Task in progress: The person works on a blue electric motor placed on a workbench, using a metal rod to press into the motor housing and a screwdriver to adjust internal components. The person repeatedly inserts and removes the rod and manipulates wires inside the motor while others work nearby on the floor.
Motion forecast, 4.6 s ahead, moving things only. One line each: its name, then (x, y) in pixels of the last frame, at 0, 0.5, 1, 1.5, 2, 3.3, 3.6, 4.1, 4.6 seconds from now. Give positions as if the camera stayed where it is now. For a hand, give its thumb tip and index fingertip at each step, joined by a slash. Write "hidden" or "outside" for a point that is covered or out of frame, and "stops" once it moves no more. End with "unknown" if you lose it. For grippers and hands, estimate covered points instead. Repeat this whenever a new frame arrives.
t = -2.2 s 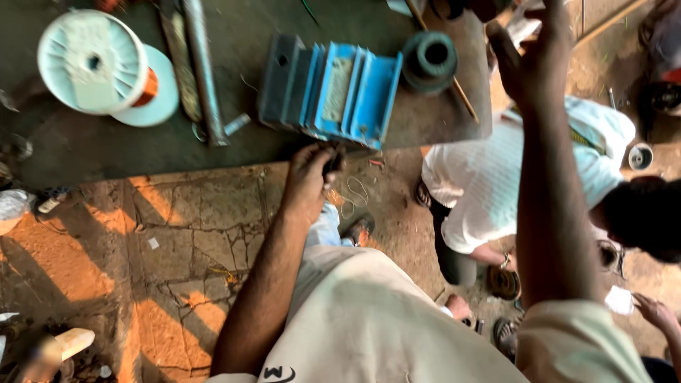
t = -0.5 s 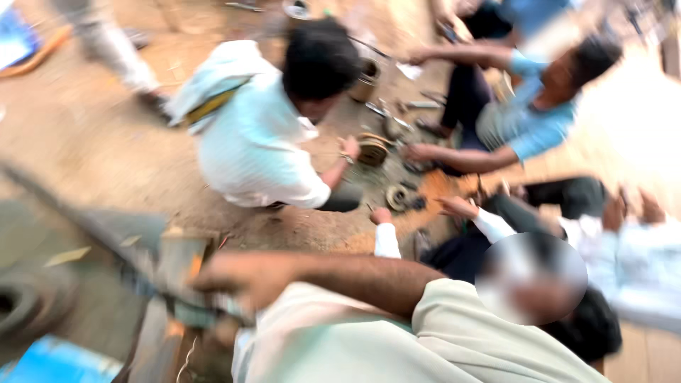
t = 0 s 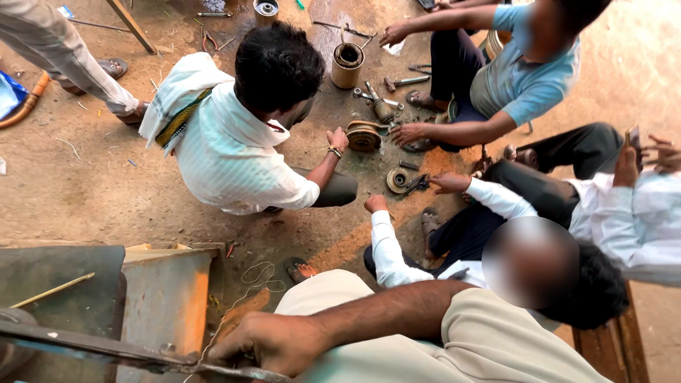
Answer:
large metal scissors: (144, 357) outside outside (184, 334) (158, 308) (156, 319) (158, 314) (154, 318) (177, 287)
right hand: outside/(224, 380) outside outside (237, 345)/(242, 328) (210, 264)/(213, 243) (200, 274)/(208, 267) (198, 271)/(209, 262) (198, 278)/(211, 265) (190, 240)/(210, 228)

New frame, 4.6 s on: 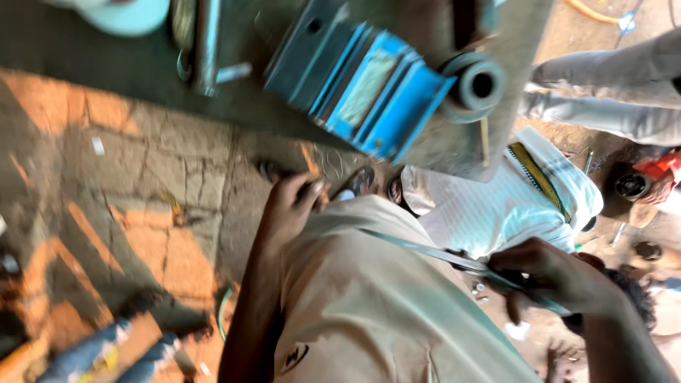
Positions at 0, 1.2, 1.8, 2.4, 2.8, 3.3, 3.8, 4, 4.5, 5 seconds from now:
large metal scissors: (468, 264) outside stops
thin piece of wire: hidden (404, 222) (307, 205) (358, 263) (392, 302) (392, 312) (342, 288) (336, 283) (324, 285) (316, 281)
left hand: (321, 182)/(325, 192) (399, 216)/(405, 223) (340, 181)/(350, 186) (321, 285)/(349, 276) outside outside outside outside outside outside
right hand: (506, 280)/(501, 285) (450, 243)/(424, 201) (346, 307)/(343, 302) (395, 318)/(394, 319) (400, 320)/(398, 321) (398, 320)/(396, 320) (354, 311)/(356, 309) (346, 306)/(347, 305) (331, 306)/(334, 305) (322, 303)/(325, 301)

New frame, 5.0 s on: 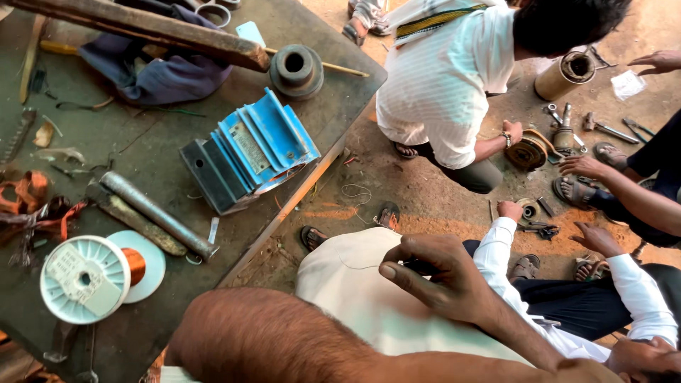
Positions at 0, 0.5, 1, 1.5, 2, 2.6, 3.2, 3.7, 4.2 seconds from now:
blue electric motor: (250, 151) (250, 151) (250, 151) (250, 151) (254, 153) (244, 164) (193, 160) (184, 154) (187, 153)
thin piece of wire: (367, 267) (365, 260) (375, 243) (383, 229) (375, 233) (400, 215) (369, 204) (256, 221) (245, 209)
left hand: outside outside outside/(452, 346) (246, 215)/(164, 153) (259, 210)/(178, 145) (255, 210)/(187, 135) (213, 198)/(163, 102) (205, 186)/(158, 96) (201, 185)/(159, 93)
right hand: (386, 272)/(390, 268) (384, 264)/(389, 261) (389, 258)/(392, 255) (407, 230)/(409, 231) (395, 234)/(399, 235) (418, 229)/(418, 230) (365, 218)/(358, 185) (266, 204)/(254, 187) (244, 225)/(250, 232)

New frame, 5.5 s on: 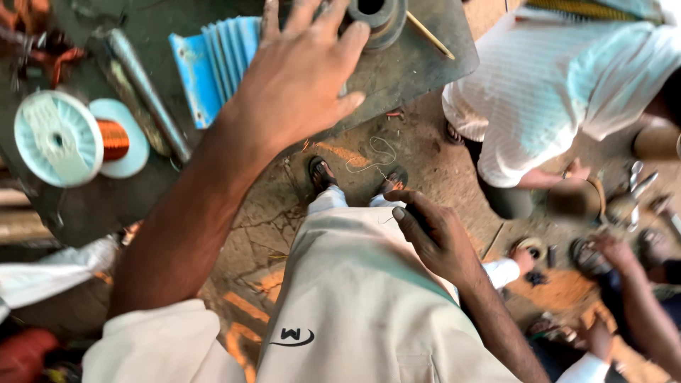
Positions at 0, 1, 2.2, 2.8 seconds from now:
blue electric motor: (234, 69) (268, 64) stops
thin piece of wire: (387, 219) (335, 196) hidden (312, 216)
left hand: (353, 97)/(355, 37) (306, 235)/(303, 216) (306, 236)/(290, 237) (286, 302)/(286, 272)
right hand: (397, 212)/(389, 197) (351, 203)/(343, 194) (372, 205)/(364, 193) (317, 209)/(310, 199)

